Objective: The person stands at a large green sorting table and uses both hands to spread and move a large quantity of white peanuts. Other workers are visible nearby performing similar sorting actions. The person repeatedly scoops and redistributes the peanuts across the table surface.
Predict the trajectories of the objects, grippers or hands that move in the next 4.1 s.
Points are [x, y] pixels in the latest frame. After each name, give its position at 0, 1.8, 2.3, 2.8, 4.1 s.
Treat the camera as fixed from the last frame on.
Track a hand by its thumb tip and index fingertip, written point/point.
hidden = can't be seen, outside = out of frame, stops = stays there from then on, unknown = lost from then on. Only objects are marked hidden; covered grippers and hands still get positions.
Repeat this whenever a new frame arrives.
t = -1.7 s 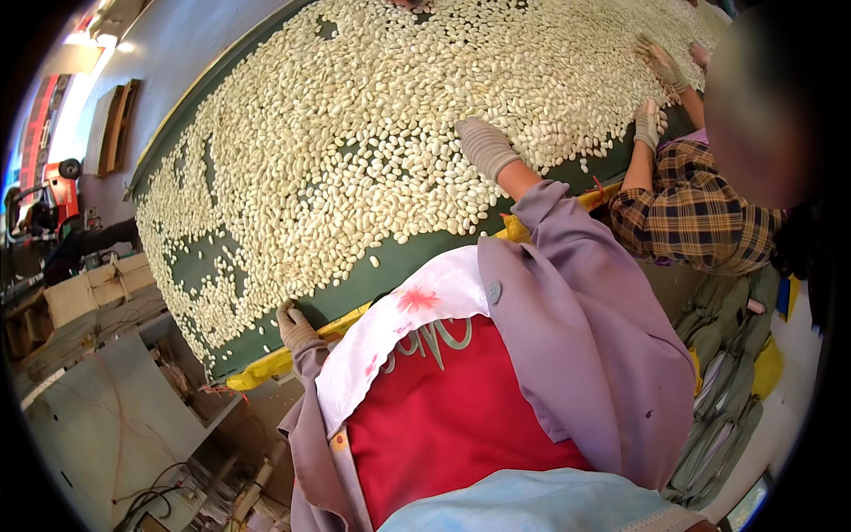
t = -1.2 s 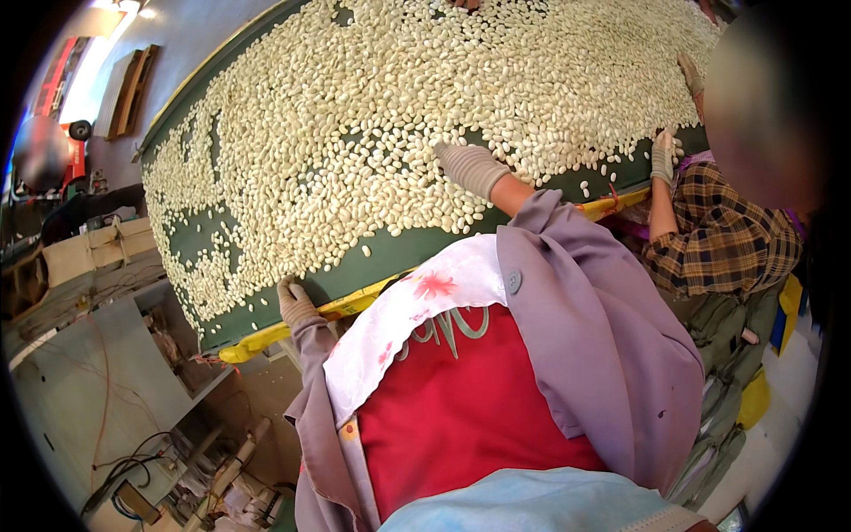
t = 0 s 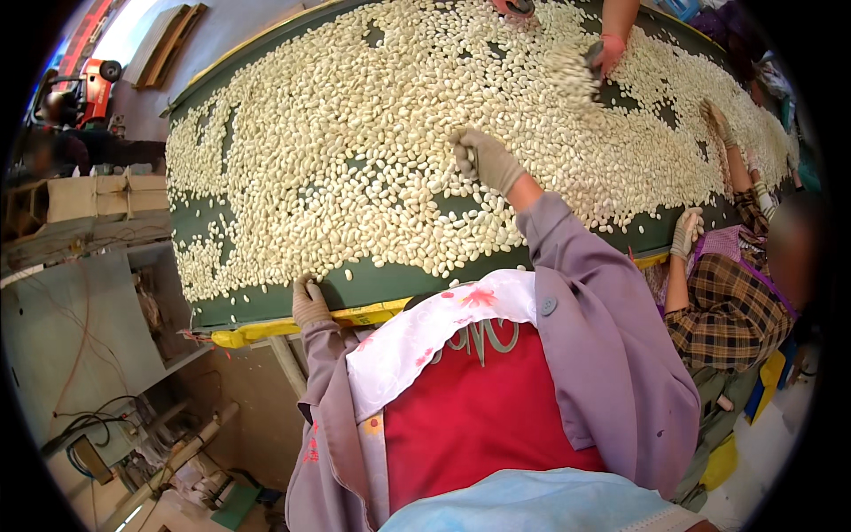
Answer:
pile of white peanuts: [412, 140] [500, 127] [521, 133] [516, 141] [585, 140]
left hand: [310, 282]/[309, 275] [368, 262]/[367, 256] [380, 265]/[377, 259] [394, 262]/[391, 257] [445, 251]/[442, 243]
right hand: [461, 143]/[451, 147] [593, 185]/[593, 178] [604, 159]/[597, 145] [618, 124]/[613, 120] [605, 179]/[600, 172]

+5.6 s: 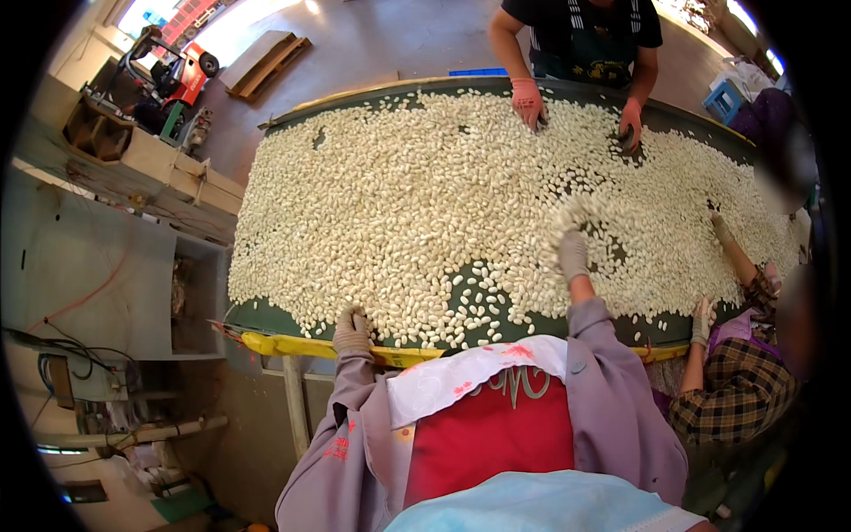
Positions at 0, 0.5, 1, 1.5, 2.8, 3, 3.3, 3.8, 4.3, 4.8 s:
pile of white peanuts: [465, 213] [514, 227] [544, 240] [547, 236] [609, 236] [610, 231] [617, 234] [610, 237] [631, 239] [641, 239]
left hand: [360, 313]/[364, 308] [376, 309]/[377, 303] [389, 310]/[391, 302] [410, 307]/[409, 301] [444, 315]/[446, 310] [450, 315]/[449, 309] [455, 316]/[454, 309] [467, 318]/[466, 312] [487, 319]/[487, 313] [506, 318]/[502, 311]
right hand: [569, 238]/[569, 233] [616, 288]/[616, 276] [559, 293]/[554, 291] [693, 282]/[692, 279] [613, 279]/[605, 270] [653, 276]/[646, 271] [714, 269]/[709, 266] [735, 262]/[731, 257] [656, 236]/[651, 239] [713, 289]/[712, 281]

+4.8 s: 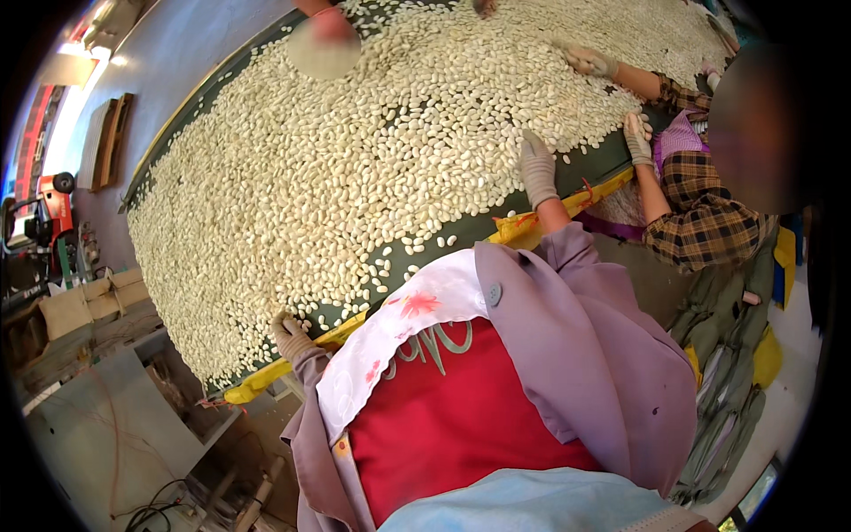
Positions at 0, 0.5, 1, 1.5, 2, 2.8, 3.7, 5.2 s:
pile of white peanuts: [379, 153] [406, 146] [413, 144] [420, 133] [435, 116] [448, 116] [513, 88] [520, 82]
left hand: [285, 319]/[284, 313] [298, 311]/[297, 306] [308, 303]/[305, 298] [320, 298]/[316, 292] [336, 291]/[334, 285] [359, 275]/[355, 270] [385, 259]/[382, 253] [431, 235]/[426, 229]
right hand: [517, 143]/[514, 133] [447, 165]/[447, 165] [502, 133]/[505, 133] [488, 137]/[486, 131] [478, 142]/[471, 136] [603, 93]/[595, 96] [557, 170]/[549, 175] [612, 87]/[606, 86]

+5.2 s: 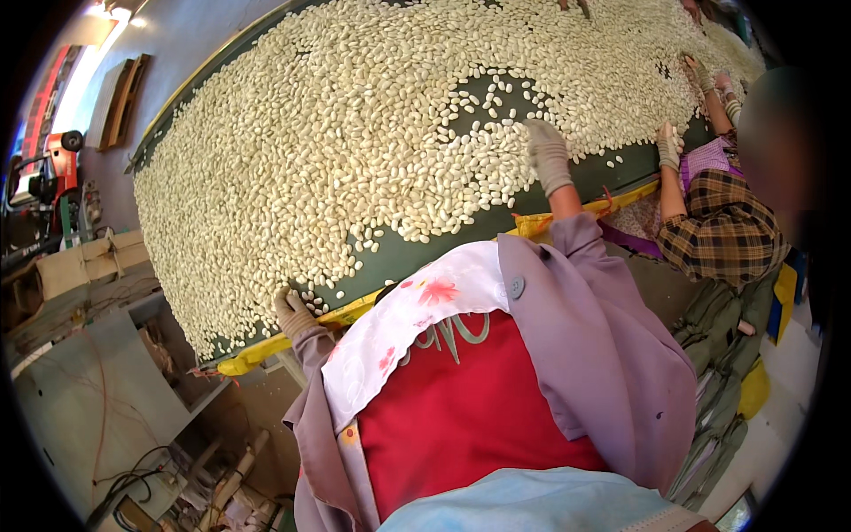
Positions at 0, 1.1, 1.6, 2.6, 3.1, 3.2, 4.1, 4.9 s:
pile of white peanuts: [392, 133] [405, 116] [421, 113] [462, 102] [533, 83] [533, 83] [512, 78] [520, 79]
left hand: [290, 295]/[289, 287] [319, 278]/[316, 273] [335, 272]/[332, 266] [356, 246]/[355, 238] [500, 165]/[515, 169] [498, 162]/[514, 165] [536, 128]/[545, 136] [504, 90]/[486, 93]
right hand: [529, 127]/[524, 124] [428, 178]/[413, 174] [629, 88]/[626, 86] [610, 115]/[605, 108] [511, 169]/[497, 165] [529, 166]/[514, 159] [599, 74]/[600, 61] [644, 149]/[646, 135]

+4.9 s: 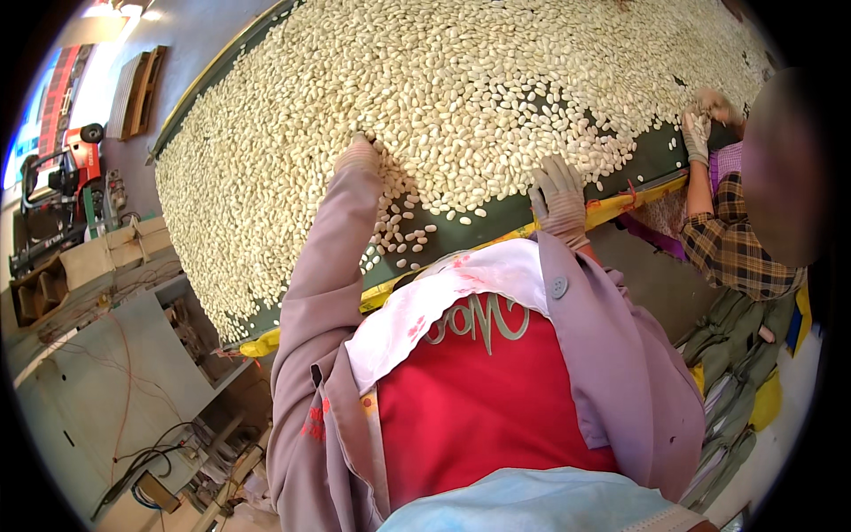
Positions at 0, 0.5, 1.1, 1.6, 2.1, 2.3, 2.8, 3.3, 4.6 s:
pile of white peanuts: [406, 113] [433, 104] [442, 95] [466, 82] [480, 78] [503, 75] [527, 71] [514, 75] [555, 58]
left hand: [365, 142]/[356, 144] [437, 128]/[438, 142] [415, 119]/[418, 120] [494, 123]/[483, 118] [550, 167]/[561, 164] [477, 119]/[475, 106] [554, 185]/[565, 184] [578, 192]/[591, 189] [481, 197]/[488, 186]
right hand: [535, 192]/[539, 172] [556, 181]/[560, 165] [577, 169]/[580, 153] [595, 163]/[598, 149] [626, 93]/[637, 76] [655, 68]/[667, 65] [525, 119]/[516, 97] [630, 98]/[641, 87] [580, 94]/[569, 70]

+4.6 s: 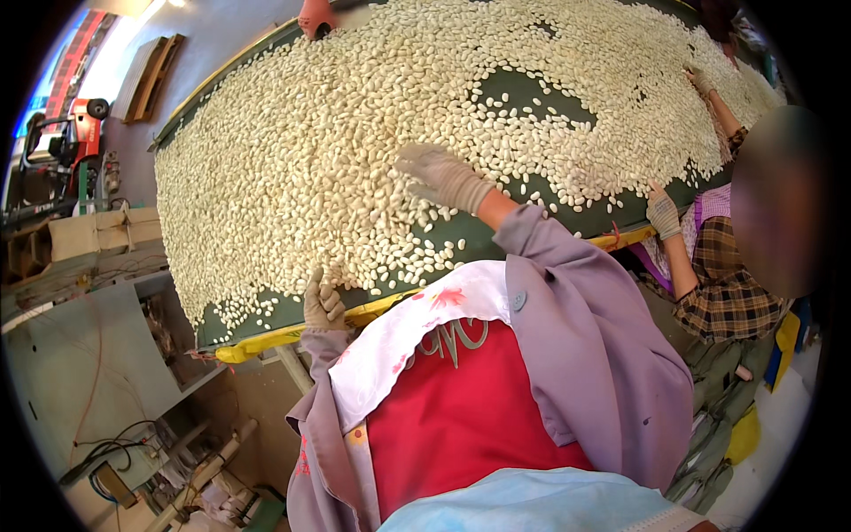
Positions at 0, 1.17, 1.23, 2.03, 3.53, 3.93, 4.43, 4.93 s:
pile of white peanuts: [406, 140] [441, 142] [439, 143] [472, 135] [521, 115] [548, 110] [577, 114] [557, 123]
left hand: [311, 282]/[321, 271] [347, 281]/[364, 294] [350, 279]/[366, 292] [375, 272]/[393, 286] [443, 136]/[432, 152] [466, 161]/[468, 164] [465, 235]/[483, 257] [495, 236]/[501, 264]
right hand: [415, 181]/[405, 156] [597, 170]/[611, 162] [584, 181]/[598, 172] [558, 193]/[553, 185] [642, 171]/[633, 170] [638, 170]/[634, 165] [601, 159]/[596, 132] [688, 142]/[690, 139]

